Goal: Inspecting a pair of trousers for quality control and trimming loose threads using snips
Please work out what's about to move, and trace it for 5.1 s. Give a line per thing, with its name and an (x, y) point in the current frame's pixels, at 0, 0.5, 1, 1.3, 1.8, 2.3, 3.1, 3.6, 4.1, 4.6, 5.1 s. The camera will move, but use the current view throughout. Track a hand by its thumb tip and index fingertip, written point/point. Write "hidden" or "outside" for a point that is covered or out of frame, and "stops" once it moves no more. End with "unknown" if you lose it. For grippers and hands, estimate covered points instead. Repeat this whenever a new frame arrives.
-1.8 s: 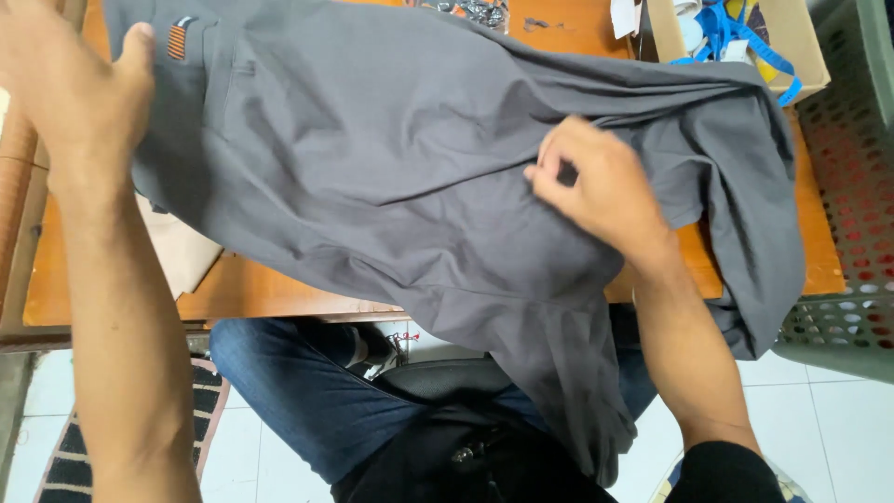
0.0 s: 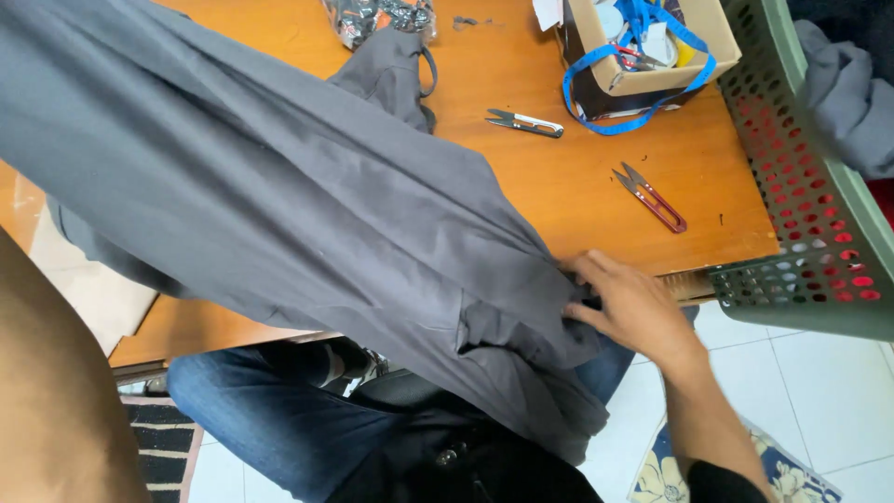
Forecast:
grey trousers: (321, 210) (351, 199) (382, 188) (401, 181) (472, 161) (496, 152) (498, 148) (506, 134) (452, 150) (447, 149) (470, 155)

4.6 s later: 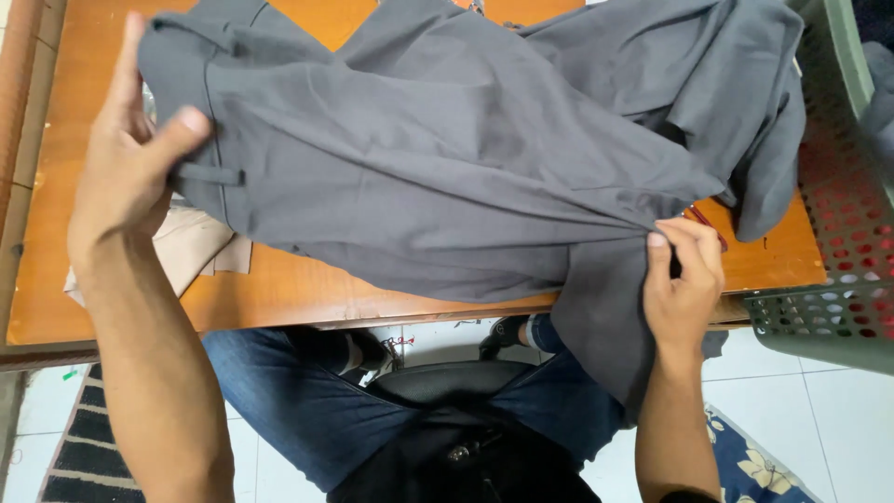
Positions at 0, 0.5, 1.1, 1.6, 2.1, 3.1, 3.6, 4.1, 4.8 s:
grey trousers: (489, 147) (509, 155) (504, 140) (511, 152) (511, 142) (491, 168) (506, 144) (521, 120) (572, 120)
left hand: (192, 111)/(173, 41) (240, 126)/(236, 84) (238, 141)/(226, 112) (234, 144)/(226, 117) (234, 148)/(223, 120) (213, 241)/(209, 226) unknown
right hand: (659, 231)/(655, 223) (581, 209)/(581, 201) (432, 196)/(429, 196) (456, 236)/(459, 231) (432, 192)/(430, 198) (625, 367)/(677, 355) unknown

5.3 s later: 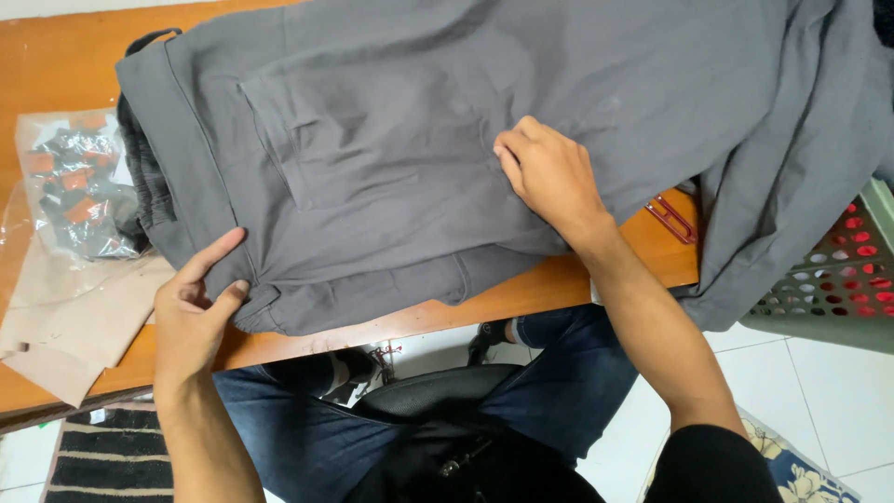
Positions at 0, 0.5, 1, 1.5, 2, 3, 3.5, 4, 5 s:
grey trousers: (517, 126) (506, 130) (506, 125) (460, 132) (446, 124) (459, 127) (499, 124) (453, 142) (526, 151)
left hand: (242, 282)/(239, 234) (243, 280)/(236, 245) (250, 283)/(236, 240) (237, 284)/(220, 239) (242, 284)/(201, 230) (231, 282)/(187, 232) (242, 279)/(232, 260) outside (277, 189)/(142, 114)
right hand: (504, 149)/(506, 156) (544, 207)/(541, 208) (502, 176)/(503, 181) (350, 230)/(342, 220) (375, 279)/(411, 288) (329, 37)/(338, 60) (566, 209)/(566, 202) outside (433, 245)/(422, 251)

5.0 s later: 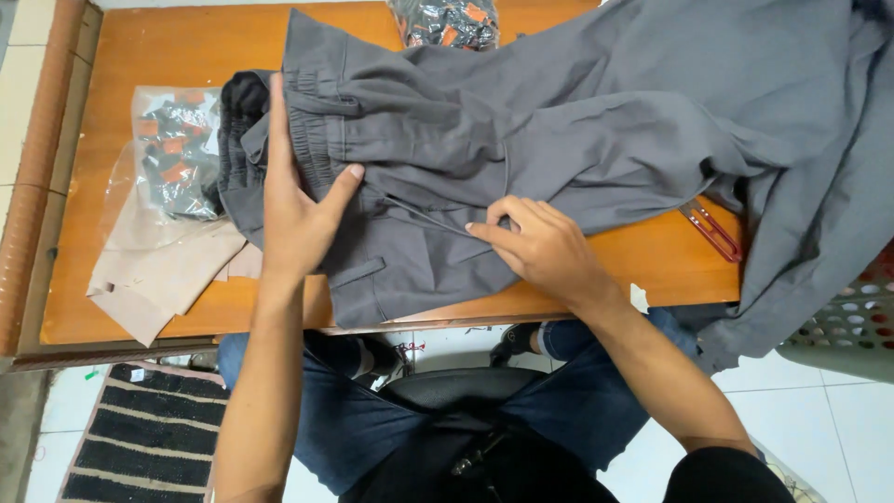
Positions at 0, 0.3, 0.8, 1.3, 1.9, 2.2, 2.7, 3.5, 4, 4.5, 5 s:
grey trousers: (587, 147) (580, 151) (576, 153) (619, 149) (569, 108) (565, 102) (571, 81) (567, 91) (547, 100) (549, 100) (541, 98)
white and black thread snips: hidden hidden hidden hidden hidden hidden (596, 140) (615, 184) (626, 211) (626, 221) (626, 221)
left hand: (354, 163)/(261, 83) (429, 239)/(436, 219) (471, 281)/(450, 193) (463, 247)/(450, 213) outside/(248, 11) (351, 12)/(353, 13) (384, 50)/(369, 34) (378, 142)/(392, 147) (396, 229)/(383, 216) (408, 165)/(418, 183) (408, 173)/(416, 194)
right hand: (486, 229)/(475, 234) (504, 230)/(483, 232) (514, 254)/(489, 253) (682, 209)/(686, 213) (621, 142)/(636, 87) (627, 150)/(641, 169) (610, 125)/(615, 105) (604, 167)/(618, 153) (626, 233)/(641, 237) (437, 193)/(439, 185) (461, 170)/(458, 173)

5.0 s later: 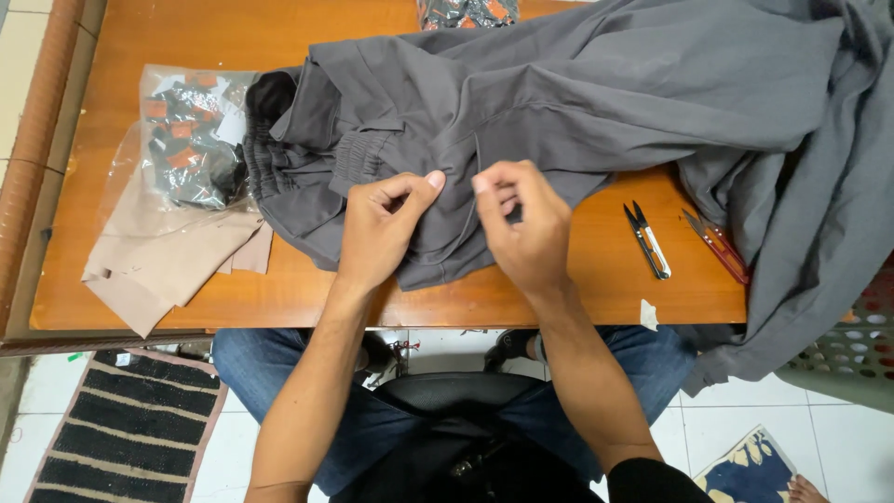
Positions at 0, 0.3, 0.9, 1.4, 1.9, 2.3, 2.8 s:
grey trousers: (580, 112) (589, 117) (585, 119) (590, 119) stops
left hand: (435, 177)/(441, 200) (432, 173)/(441, 193) (412, 212)/(365, 151) (492, 223)/(472, 172) (461, 188)/(452, 176) (475, 270)/(475, 259) (444, 216)/(394, 181)
right hand: (492, 179)/(490, 183) (502, 203)/(522, 183) (448, 224)/(466, 211) (541, 207)/(540, 196) (578, 218)/(572, 196) (586, 216)/(574, 182) (550, 239)/(564, 211)

